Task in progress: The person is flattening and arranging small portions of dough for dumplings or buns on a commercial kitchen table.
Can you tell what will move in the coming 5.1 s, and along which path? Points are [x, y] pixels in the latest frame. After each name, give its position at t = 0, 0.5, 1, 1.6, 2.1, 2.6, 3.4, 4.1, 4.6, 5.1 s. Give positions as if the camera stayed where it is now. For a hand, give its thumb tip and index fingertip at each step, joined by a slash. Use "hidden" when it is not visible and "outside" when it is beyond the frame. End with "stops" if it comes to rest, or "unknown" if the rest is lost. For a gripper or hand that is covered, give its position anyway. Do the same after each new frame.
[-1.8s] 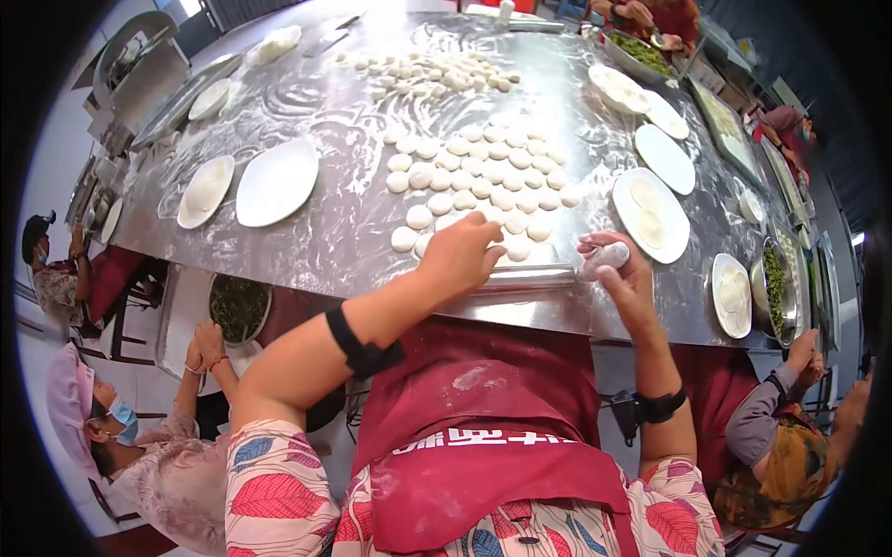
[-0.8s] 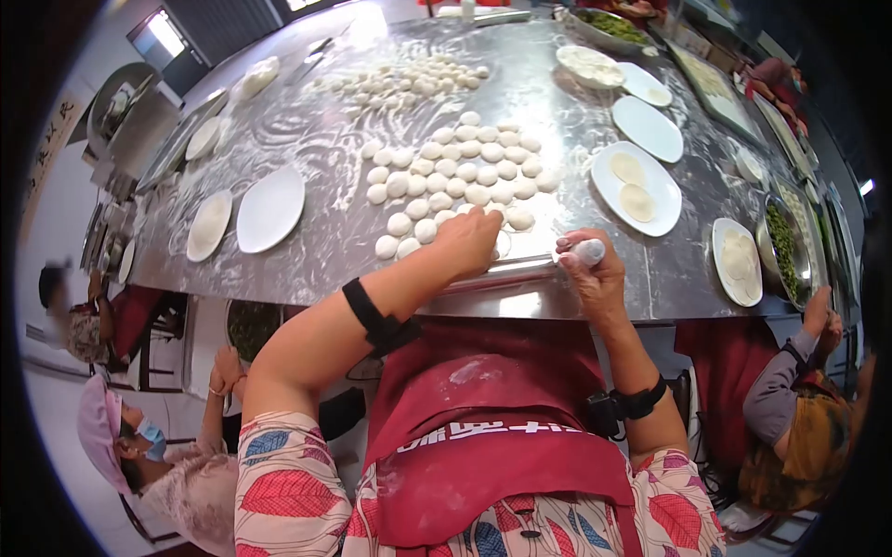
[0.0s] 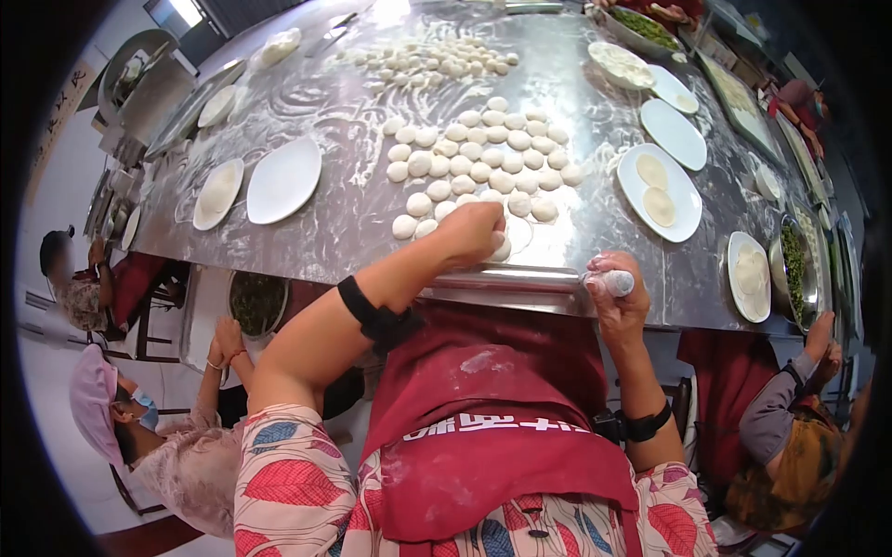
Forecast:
steel rolling pin with handle: [507, 278] [511, 261] [506, 252] [508, 270] [507, 278] [503, 286] [508, 259] [505, 287] [503, 289] [515, 286]
round white dough piece: [498, 248] hidden hidden [511, 245] [520, 246] [518, 246] [524, 237] [523, 252] stops
left hand: [496, 239]/[495, 230] [514, 243]/[517, 239] [511, 231]/[511, 226] [504, 233]/[503, 232] [512, 237]/[506, 233] [507, 235]/[503, 229] [518, 235]/[517, 233] [512, 240]/[513, 235] [511, 237]/[509, 235] [531, 230]/[526, 225]
right hand: [589, 280]/[600, 267] [583, 212]/[595, 195] [572, 184]/[582, 181] [588, 221]/[600, 213] [588, 235]/[604, 227] [592, 245]/[606, 235] [580, 200]/[594, 192] [591, 244]/[605, 235] [590, 247]/[604, 238] [594, 255]/[608, 244]

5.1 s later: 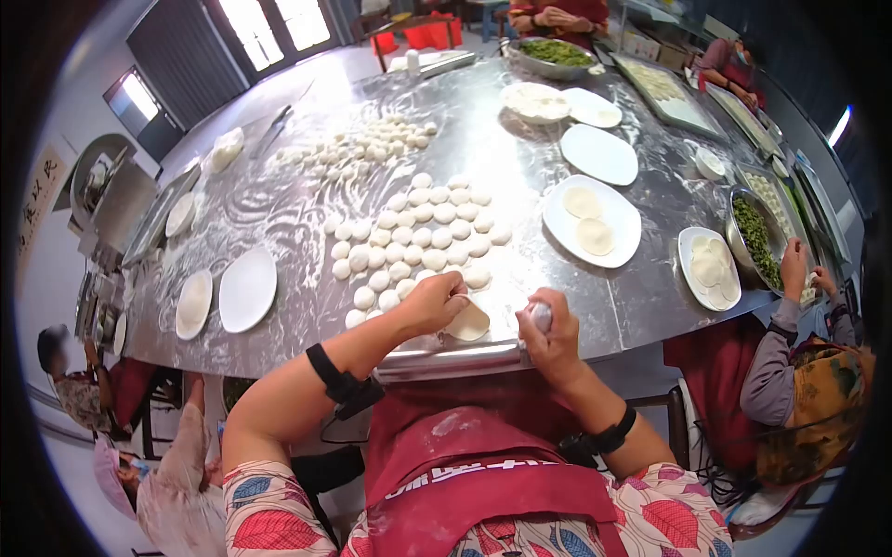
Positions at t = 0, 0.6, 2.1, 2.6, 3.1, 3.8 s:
steel rolling pin with handle: [453, 359] [459, 359] [446, 346] [444, 332] [447, 329] [452, 363]
round white dough piece: [467, 320] [596, 219] stops
round white dough piece: [477, 276] [484, 277] [463, 318] [460, 310] [466, 316] [473, 323]
left hand: [465, 301]/[461, 297] [474, 284]/[484, 277] [445, 314]/[448, 305] [442, 311]/[438, 308] [453, 305]/[446, 304] [453, 313]/[454, 306]
right hand: [522, 312]/[532, 298] [516, 312]/[531, 294] [510, 282]/[522, 270] [497, 259]/[510, 246] [492, 253]/[505, 240] [521, 310]/[533, 298]

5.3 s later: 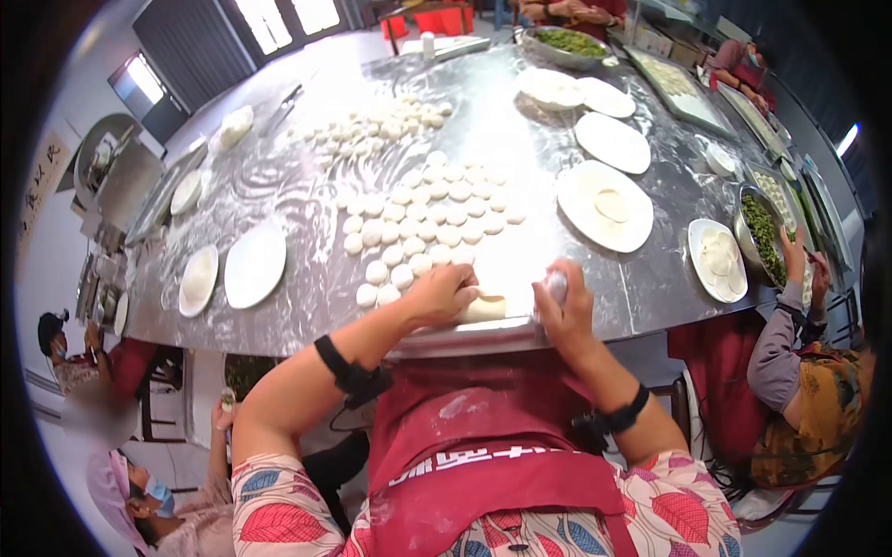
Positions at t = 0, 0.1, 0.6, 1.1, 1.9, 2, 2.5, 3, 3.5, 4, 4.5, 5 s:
steel rolling pin with handle: [466, 338] [466, 339] [478, 330] [479, 337] [462, 309] [459, 311] [461, 330] [461, 339] [460, 335] [461, 330] [462, 322] [460, 315]
round white dough piece: [482, 306] [480, 296] [631, 215] stops
round white dough piece: [514, 214] [514, 214] [527, 205] [505, 256] [486, 283] [483, 287] [472, 303] [480, 297] [478, 302] [487, 303] [487, 297] [485, 291]
left hand: [475, 291]/[469, 288] [482, 279]/[480, 278] [514, 222]/[530, 210] [506, 258]/[506, 246] [464, 291]/[464, 285] [466, 292]/[465, 288] [463, 293]/[465, 286] [464, 289]/[461, 289] [463, 304]/[462, 299] [472, 302]/[469, 296] [470, 291]/[472, 288] [472, 288]/[472, 285]
right hand: [534, 284]/[549, 268] [537, 303]/[554, 284] [536, 298]/[554, 274] [546, 299]/[558, 288] [512, 231]/[521, 245] [507, 234]/[520, 247] [524, 266]/[536, 283] [531, 285]/[542, 303] [528, 272]/[540, 289] [528, 266]/[540, 283] [523, 253]/[535, 269] [520, 243]/[533, 259]

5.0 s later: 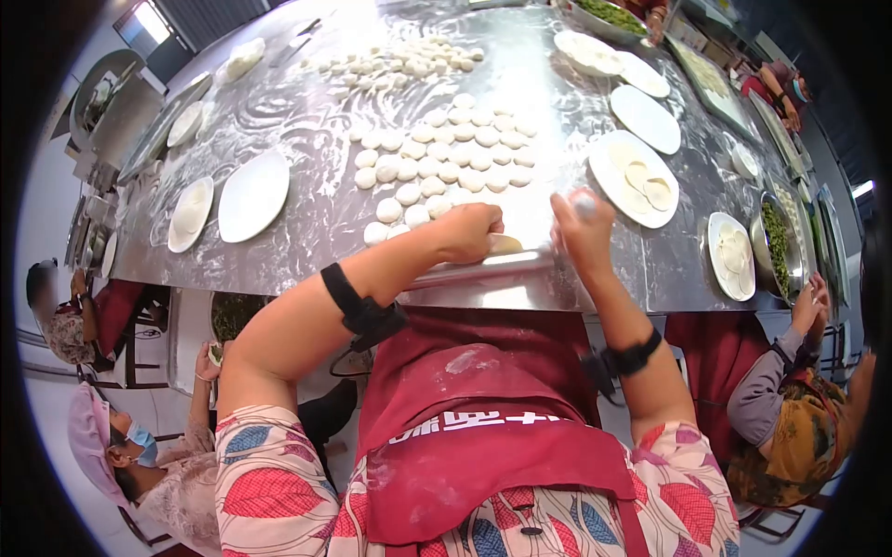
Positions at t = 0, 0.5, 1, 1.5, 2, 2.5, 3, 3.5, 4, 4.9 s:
steel rolling pin with handle: [479, 266] [478, 261] [504, 286] [499, 282] [480, 283] [478, 286] [476, 271] [479, 259] stops
round white dough piece: [503, 244] [493, 241] [572, 205] [626, 165] stops
round white dough piece: [520, 175] [520, 175] [524, 172] [528, 168] [488, 247] [491, 256] [495, 250] [501, 239] [504, 237] [509, 235]
left hand: [493, 238]/[492, 236] [484, 234]/[481, 232] [589, 182]/[586, 185] [529, 190]/[533, 187] [490, 241]/[488, 236] [477, 249]/[475, 244] [481, 245]/[479, 239] [492, 237]/[487, 235] [501, 232]/[495, 232] [503, 232]/[498, 228]
right hand: [553, 198]/[565, 216] [549, 188]/[558, 203] [564, 257]/[575, 270] [559, 243]/[571, 258] [560, 235]/[570, 249] [559, 226]/[569, 240] [553, 205]/[564, 222] [543, 184]/[556, 200] [539, 174]/[551, 191] [544, 183]/[556, 200]

